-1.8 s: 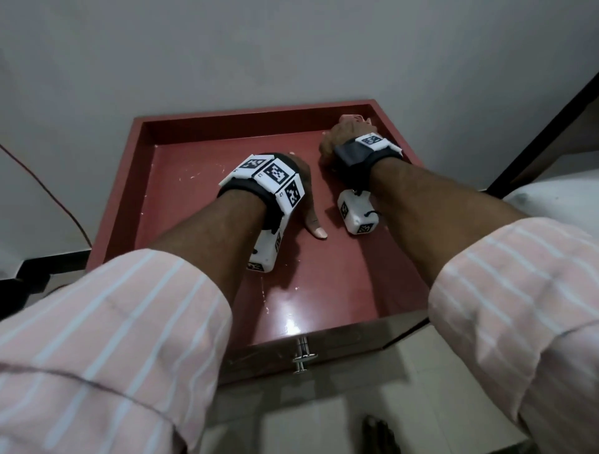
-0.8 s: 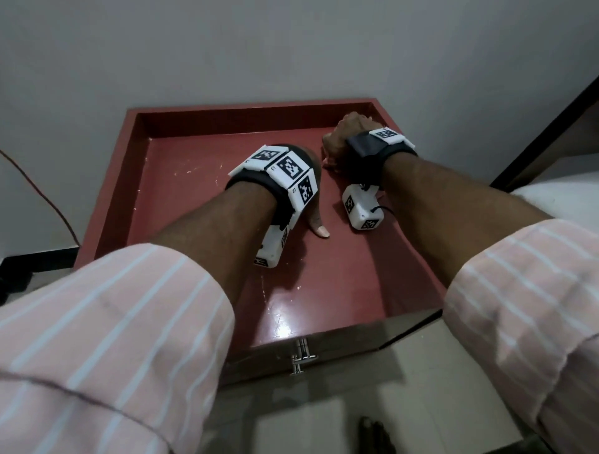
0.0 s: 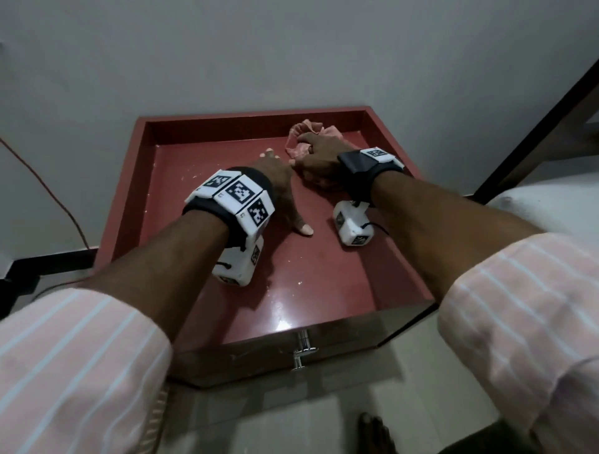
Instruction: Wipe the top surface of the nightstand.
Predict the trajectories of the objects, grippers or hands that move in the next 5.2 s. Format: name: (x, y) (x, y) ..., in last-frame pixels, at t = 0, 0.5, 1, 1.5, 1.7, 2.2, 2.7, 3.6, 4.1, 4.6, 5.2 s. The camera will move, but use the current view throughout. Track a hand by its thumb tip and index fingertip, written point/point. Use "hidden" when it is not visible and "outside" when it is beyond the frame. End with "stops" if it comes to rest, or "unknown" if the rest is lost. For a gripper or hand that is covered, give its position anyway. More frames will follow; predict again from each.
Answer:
pink checked cloth: (307, 137) (251, 140) (249, 171) (292, 208) (314, 235) (286, 268) (298, 271) (240, 313) (196, 305) (258, 277) (211, 232)
left hand: (299, 221)/(276, 164) (264, 220)/(246, 192) (232, 235)/(221, 208) (256, 306)/(228, 231) (256, 316)/(231, 234) (251, 320)/(223, 253) (258, 321)/(220, 255) (201, 372)/(171, 283) (90, 341)/(80, 297) (90, 331)/(87, 291) (153, 285)/(151, 248)
right hand: (293, 159)/(302, 148) (234, 169)/(241, 161) (231, 197)/(236, 187) (271, 222)/(277, 209) (256, 244)/(274, 231) (237, 296)/(242, 272) (232, 289)/(247, 279) (206, 370)/(210, 315) (114, 359)/(129, 322) (173, 299)/(195, 267) (173, 264)/(180, 247)

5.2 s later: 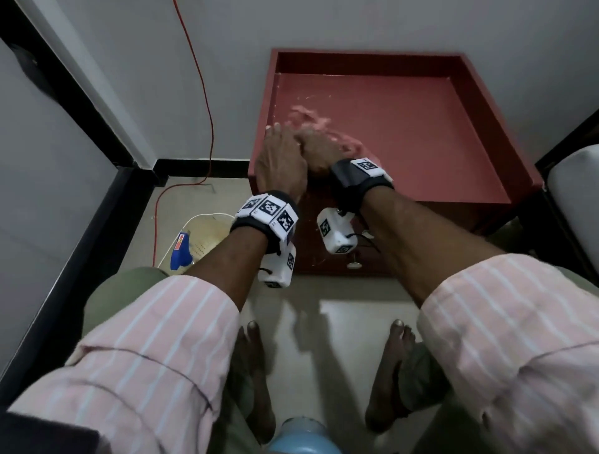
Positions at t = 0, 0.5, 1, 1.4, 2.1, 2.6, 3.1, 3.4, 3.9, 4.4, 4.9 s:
pink checked cloth: (323, 131) (350, 163) (327, 89) (284, 75) (278, 108) (287, 72) (290, 75) (310, 74) (296, 84) (323, 142) (312, 164)
left hand: (291, 150)/(291, 128) (329, 148)/(312, 152) (309, 133)/(306, 133) (314, 137)/(302, 131) (318, 151)/(298, 123) (306, 133)/(297, 125) (308, 135)/(298, 125) (304, 134)/(293, 124) (298, 143)/(290, 132) (284, 172)/(292, 172) (239, 162)/(247, 172)
right hand: (296, 147)/(298, 141) (331, 143)/(341, 130) (320, 101)/(322, 95) (285, 80)/(288, 72) (291, 129)/(279, 124) (279, 80)/(282, 66) (278, 80)/(281, 70) (299, 90)/(310, 75) (283, 104)/(283, 94) (282, 168)/(269, 163) (266, 183)/(271, 172)

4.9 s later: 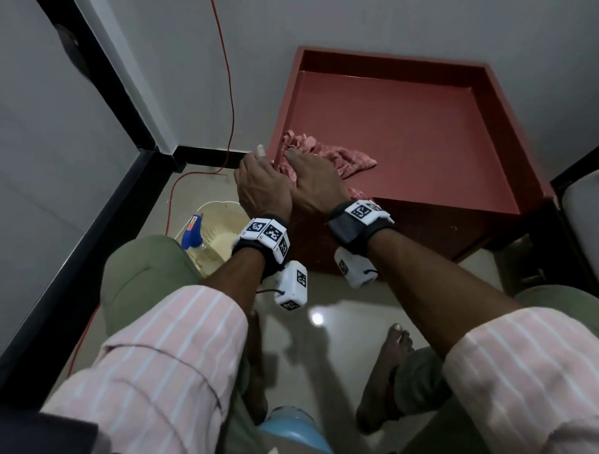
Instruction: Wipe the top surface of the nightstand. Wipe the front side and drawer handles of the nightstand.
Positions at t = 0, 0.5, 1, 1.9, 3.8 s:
pink checked cloth: (328, 159) (332, 164) (323, 169) (376, 182) hidden
left hand: (258, 150)/(265, 161) (241, 181)/(256, 184) (246, 191)/(250, 192) (260, 187)/(268, 199) (242, 215)/(268, 236)
right hand: (281, 174)/(287, 164) (325, 141)/(327, 154) (312, 194)/(314, 175) (315, 246)/(353, 212) unknown

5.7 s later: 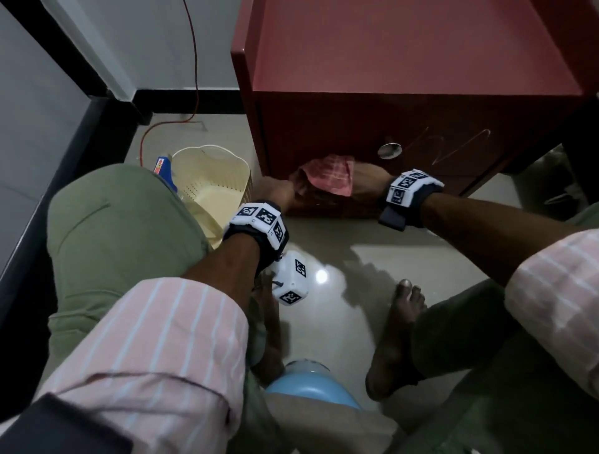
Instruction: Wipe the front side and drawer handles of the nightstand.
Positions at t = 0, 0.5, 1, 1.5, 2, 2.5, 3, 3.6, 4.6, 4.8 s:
pink checked cloth: hidden (327, 152) (284, 116) (336, 162) (409, 130) (395, 162) (351, 163) (410, 163) (377, 130) (389, 134)

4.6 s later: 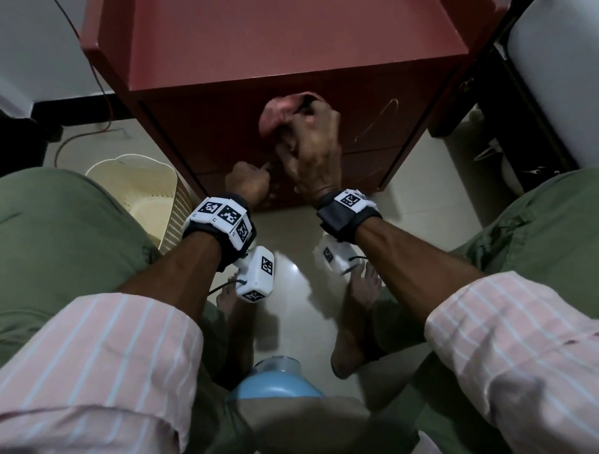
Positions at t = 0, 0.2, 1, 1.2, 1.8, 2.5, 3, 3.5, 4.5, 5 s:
pink checked cloth: (285, 114) (296, 117) (298, 118) (296, 119) (303, 126) (381, 115) (349, 107) (352, 96) (334, 129) (349, 144)
left hand: (268, 164)/(270, 175) (276, 161)/(274, 174) (277, 153)/(274, 169) (277, 157)/(276, 173) (275, 144)/(277, 157) (295, 142)/(302, 158) (315, 162)/(318, 172) (320, 161)/(320, 173) (304, 174)/(293, 179) (318, 180)/(317, 182)
right hand: (283, 138)/(293, 118) (290, 142)/(292, 118) (299, 148)/(298, 121) (284, 148)/(300, 120) (302, 141)/(309, 119) (365, 116)/(390, 98) (341, 108)/(365, 93) (338, 94)/(366, 78) (316, 148)/(330, 125) (327, 162)/(343, 136)

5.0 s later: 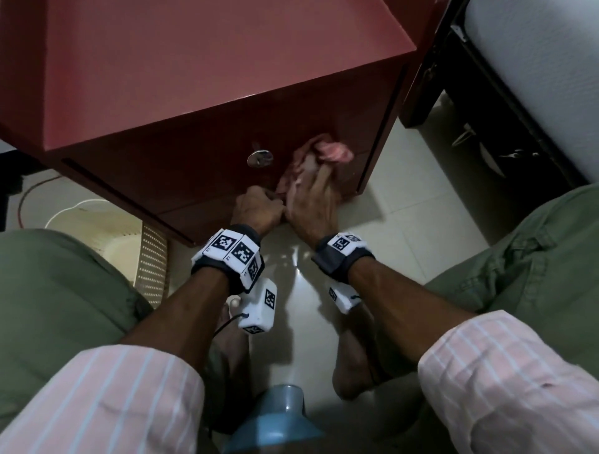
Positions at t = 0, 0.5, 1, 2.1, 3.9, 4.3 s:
pink checked cloth: (314, 159) (358, 135) (372, 133) (252, 155) (244, 151) (285, 149)
left hand: (287, 201)/(287, 202) (309, 191)/(307, 204) (319, 188)/(316, 201) (253, 210)/(247, 211) (229, 199)/(231, 209) (258, 184)/(254, 205)
right hand: (293, 182)/(306, 152) (363, 137)/(384, 124) (373, 138)/(399, 124) (246, 161)/(235, 159) (253, 164)/(234, 152) (278, 173)/(274, 148)

